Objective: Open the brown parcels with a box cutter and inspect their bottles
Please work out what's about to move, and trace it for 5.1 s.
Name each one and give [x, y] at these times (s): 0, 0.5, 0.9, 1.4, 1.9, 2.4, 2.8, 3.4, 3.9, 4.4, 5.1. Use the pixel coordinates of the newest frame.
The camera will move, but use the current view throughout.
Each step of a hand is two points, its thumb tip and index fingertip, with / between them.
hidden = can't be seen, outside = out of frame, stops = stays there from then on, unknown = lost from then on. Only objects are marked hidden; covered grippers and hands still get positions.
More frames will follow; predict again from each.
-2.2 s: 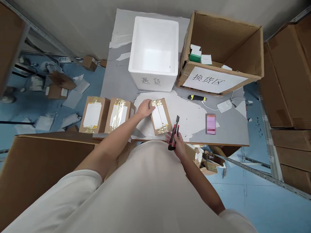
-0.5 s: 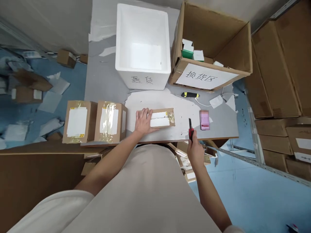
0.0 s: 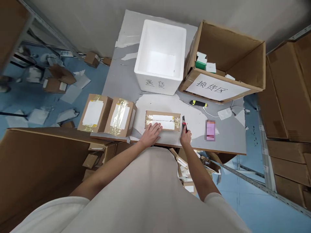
small brown cardboard parcel: [163, 121] [161, 121] [161, 118] [163, 122] [163, 124] [164, 122] [163, 124] [160, 123] [156, 125] [159, 112] [158, 103]
red and black box cutter: [185, 126] [180, 137] stops
green and white product box: hidden hidden [163, 120] [163, 120] [163, 120] [163, 120] [163, 120] [167, 120] [164, 120] [172, 108] [157, 132]
left hand: [160, 137]/[163, 128] [159, 137]/[162, 127] [157, 135]/[161, 126] [148, 130]/[151, 114] [146, 128]/[152, 115] [159, 128]/[155, 127] [155, 132]/[148, 113] [155, 132]/[147, 112] [154, 136]/[153, 124] [155, 123]/[154, 113] [154, 140]/[155, 120]
right hand: [183, 132]/[186, 126] [167, 121]/[163, 114] [170, 105]/[171, 103] [170, 132]/[168, 127] [173, 138]/[173, 138] [175, 125]/[174, 125] [180, 125]/[177, 121] [151, 123]/[149, 119] [168, 126]/[168, 120] [181, 121]/[185, 116] [158, 140]/[159, 135]

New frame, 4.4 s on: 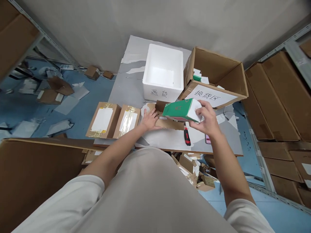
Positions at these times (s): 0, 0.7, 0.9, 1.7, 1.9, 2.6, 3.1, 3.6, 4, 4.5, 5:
small brown cardboard parcel: [166, 116] [166, 109] stops
green and white product box: [182, 110] [165, 134] [165, 135] [166, 134] [166, 136] [167, 132] [166, 133] [165, 136] [164, 131] hidden hidden
light blue bottle: hidden hidden hidden hidden hidden [165, 133] [166, 134] [177, 127] [176, 127] [176, 122] [176, 122]
left hand: [162, 127]/[160, 119] [162, 143]/[162, 124] [165, 145]/[163, 127] [164, 145]/[165, 130] [167, 145]/[164, 126] [163, 143]/[167, 125] [165, 141]/[167, 127] [168, 147]/[161, 121] [169, 145]/[165, 130] [162, 136]/[166, 130] [159, 136]/[166, 130]
right hand: [189, 121]/[192, 116] [166, 143]/[167, 138] [167, 141]/[168, 136] [172, 128]/[169, 121] [174, 127]/[171, 123] [163, 137]/[168, 133] [166, 138]/[169, 130] [188, 121]/[189, 112] [186, 113]/[185, 106] [191, 106]/[189, 104] [194, 109]/[189, 103]

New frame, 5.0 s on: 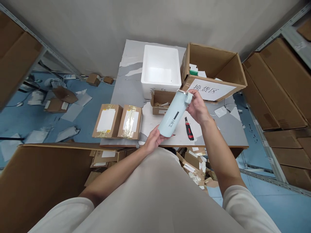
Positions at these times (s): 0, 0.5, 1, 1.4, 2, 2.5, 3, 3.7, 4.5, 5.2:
light blue bottle: [174, 113] [171, 114] [172, 116] [171, 116] [171, 117] [182, 123] [174, 125] [165, 129] hidden hidden
left hand: [159, 129]/[166, 124] [157, 130]/[161, 123] [160, 130]/[161, 123] [151, 125]/[167, 126] [153, 123]/[171, 130] [170, 142]/[165, 121] [167, 138]/[161, 120] [167, 139]/[161, 124] [164, 139]/[160, 125] [165, 137]/[162, 122]
right hand: [190, 98]/[186, 94] [186, 100]/[184, 95] [186, 102]/[186, 99] [189, 104]/[187, 100] [188, 106]/[184, 100] [195, 124]/[198, 115] [181, 129]/[184, 121] [165, 134]/[166, 129] [168, 128]/[166, 122] [167, 138]/[166, 130]

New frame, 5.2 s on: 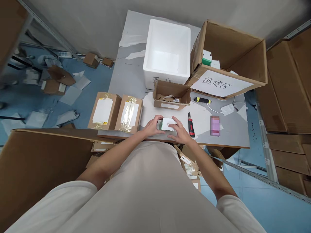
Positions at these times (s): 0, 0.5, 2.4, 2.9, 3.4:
small brown cardboard parcel: [172, 96] [179, 92] [175, 91] [172, 106] [171, 122]
green and white product box: [167, 124] [175, 123] [224, 68] stops
left hand: [166, 135]/[163, 119] [168, 104]/[172, 101] [157, 110]/[149, 100] [157, 119]/[153, 110] [157, 133]/[153, 119]
right hand: [168, 136]/[167, 127] [176, 130]/[175, 124] [183, 107]/[184, 101] [179, 125]/[184, 118] unknown

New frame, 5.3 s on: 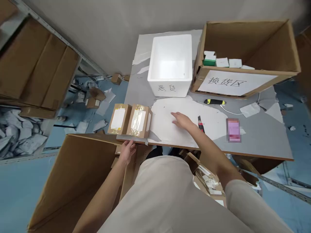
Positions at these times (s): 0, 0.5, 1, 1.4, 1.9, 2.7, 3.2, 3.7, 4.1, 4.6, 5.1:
brown parcel with yellow tape: [139, 121] [144, 121] [172, 123] [172, 123] [173, 126] [170, 129] [172, 128] [173, 126] [173, 127] [173, 125] [174, 124]
left hand: [133, 139]/[131, 141] [136, 132]/[131, 128] [162, 126]/[159, 113] [159, 133]/[159, 124] [157, 127]/[158, 124] [157, 141]/[158, 130] [158, 125]/[158, 128] [155, 132]/[156, 124] [157, 127]/[158, 125] [156, 127]/[158, 123] [158, 131]/[158, 127]
right hand: [173, 122]/[170, 114] [152, 114]/[154, 109] [182, 138]/[187, 131] [182, 139]/[188, 129] [185, 133]/[188, 126] [182, 142]/[184, 132] [186, 131]/[185, 128] [188, 138]/[190, 130] [187, 132]/[187, 129] [188, 132]/[187, 127] [187, 134]/[187, 129]

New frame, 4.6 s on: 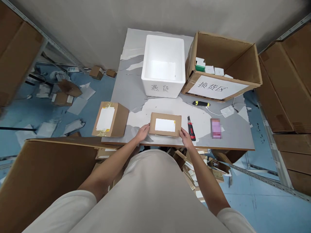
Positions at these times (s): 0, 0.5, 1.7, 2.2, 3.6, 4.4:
red and black box cutter: [191, 129] [191, 129] [166, 123] [165, 124] [195, 134] [192, 135]
left hand: [149, 128]/[150, 124] [152, 132]/[151, 127] [156, 135]/[163, 130] [156, 134]/[163, 130] [166, 137]/[165, 121] [167, 134]/[165, 116]
right hand: [180, 132]/[179, 126] [180, 133]/[179, 129] [175, 128]/[162, 122] [173, 127]/[160, 124] [196, 137]/[196, 130] [193, 140]/[191, 133]

